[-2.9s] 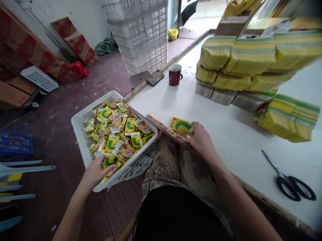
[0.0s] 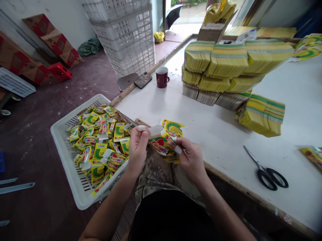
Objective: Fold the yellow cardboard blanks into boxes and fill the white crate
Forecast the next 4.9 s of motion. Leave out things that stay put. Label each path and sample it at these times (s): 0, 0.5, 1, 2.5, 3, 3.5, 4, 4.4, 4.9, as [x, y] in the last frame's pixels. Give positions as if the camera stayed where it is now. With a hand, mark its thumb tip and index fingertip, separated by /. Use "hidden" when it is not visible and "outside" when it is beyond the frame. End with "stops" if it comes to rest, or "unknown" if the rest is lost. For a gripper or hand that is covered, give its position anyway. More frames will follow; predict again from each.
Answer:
yellow cardboard box blank: [163, 143] [162, 156] [166, 144] [168, 146] [171, 150] [164, 153] [161, 155] [161, 157] [163, 153]
left hand: [145, 132]/[147, 130] [171, 173]/[172, 146] [175, 160]/[161, 136] [170, 159]/[163, 139] [173, 162]/[167, 143] [168, 159]/[168, 142] [165, 162]/[162, 145] [162, 166]/[159, 148] [165, 162]/[158, 146]
right hand: [175, 147]/[169, 145] [163, 162]/[156, 165] [173, 143]/[164, 138] [172, 142]/[162, 136] [171, 143]/[162, 135] [167, 153]/[158, 138] [166, 159]/[161, 143] [166, 167]/[162, 159] [165, 159]/[168, 139]

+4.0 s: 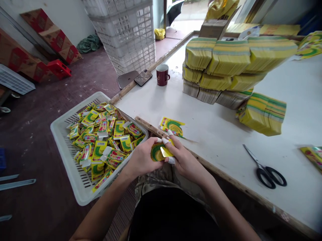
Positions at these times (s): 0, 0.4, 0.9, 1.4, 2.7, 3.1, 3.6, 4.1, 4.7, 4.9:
yellow cardboard box blank: [161, 152] [161, 154] [163, 151] [112, 136] [99, 149] stops
yellow cardboard box blank: [172, 127] [172, 127] [172, 127] [176, 126] [168, 135] [163, 147] [175, 142] [176, 147] [165, 147] [165, 146]
left hand: [165, 160]/[162, 143] [162, 163]/[159, 146] [165, 160]/[158, 144] [123, 146]/[110, 134] unknown
right hand: [166, 157]/[161, 141] [166, 164]/[162, 156] [165, 156]/[169, 137] [184, 135]/[183, 128] [170, 145]/[173, 139] [176, 151]/[167, 153] [178, 141]/[169, 136] [172, 152]/[170, 132] [168, 152]/[159, 139] [168, 151]/[162, 139]

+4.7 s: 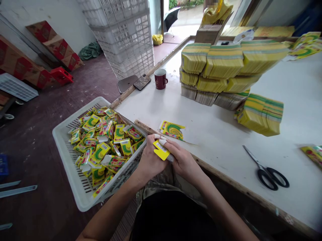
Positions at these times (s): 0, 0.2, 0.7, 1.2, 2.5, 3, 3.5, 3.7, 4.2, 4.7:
left hand: [167, 154]/[162, 140] [165, 153]/[163, 141] [168, 154]/[167, 136] [169, 156]/[163, 133] [167, 161]/[166, 139] [168, 161]/[167, 139] [172, 161]/[169, 139] stops
right hand: [167, 155]/[157, 142] [167, 154]/[160, 142] [169, 151]/[168, 138] [170, 152]/[168, 145] [171, 155]/[164, 155] [169, 159]/[163, 153] [172, 151]/[169, 140] [171, 152]/[168, 144] [167, 156]/[168, 142] [169, 155]/[169, 146]

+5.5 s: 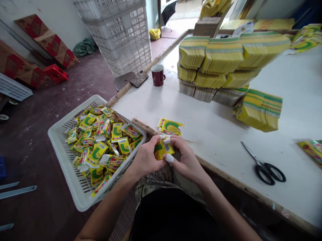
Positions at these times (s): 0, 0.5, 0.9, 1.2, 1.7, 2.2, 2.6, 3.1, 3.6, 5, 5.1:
yellow cardboard box blank: [164, 149] [164, 148] [158, 148] [105, 130] [107, 137] stops
yellow cardboard box blank: [170, 127] [170, 127] [170, 127] [171, 127] [174, 124] [152, 133] [174, 128] [198, 124] [175, 135] [182, 154] [184, 155]
yellow cardboard box blank: hidden hidden hidden hidden hidden [161, 122] [168, 119] [177, 116] stops
left hand: [167, 158]/[164, 138] [166, 157]/[163, 137] [157, 152]/[151, 137] [128, 139]/[114, 128] [173, 150]/[168, 140] [144, 127]/[156, 125] [157, 125]/[170, 121] [179, 121]/[175, 115] [163, 131]/[173, 128] [193, 165]/[192, 149] unknown
right hand: [166, 155]/[165, 145] [167, 156]/[167, 145] [168, 153]/[171, 136] [184, 134]/[182, 127] [184, 133]/[184, 125] [162, 154]/[166, 143] [182, 139]/[183, 130] [199, 136]/[205, 129] [181, 148]/[180, 137] [187, 156]/[179, 144] [189, 153]/[179, 143]

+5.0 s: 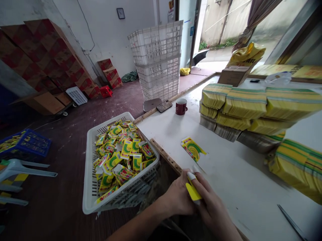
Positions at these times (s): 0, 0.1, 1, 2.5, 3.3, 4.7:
yellow cardboard box blank: [193, 189] [194, 191] [166, 159] [127, 168] stops
yellow cardboard box blank: [193, 149] [193, 149] [193, 149] [192, 150] [186, 152] [177, 171]
right hand: [197, 195]/[190, 177] [201, 192]/[191, 176] [198, 174]/[200, 158] [197, 159]/[206, 155] [193, 168]/[194, 162] [189, 176]/[198, 158]

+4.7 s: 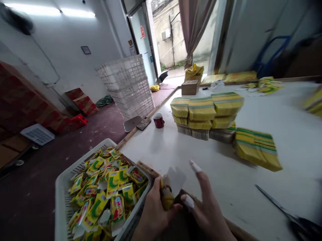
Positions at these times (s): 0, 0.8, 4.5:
yellow cardboard box blank: [169, 191] [176, 191] [140, 207]
left hand: [181, 204]/[170, 178] [182, 201]/[171, 180] [141, 218]/[141, 199]
right hand: [182, 192]/[183, 169] [186, 197]/[180, 196] [144, 213]/[140, 208]

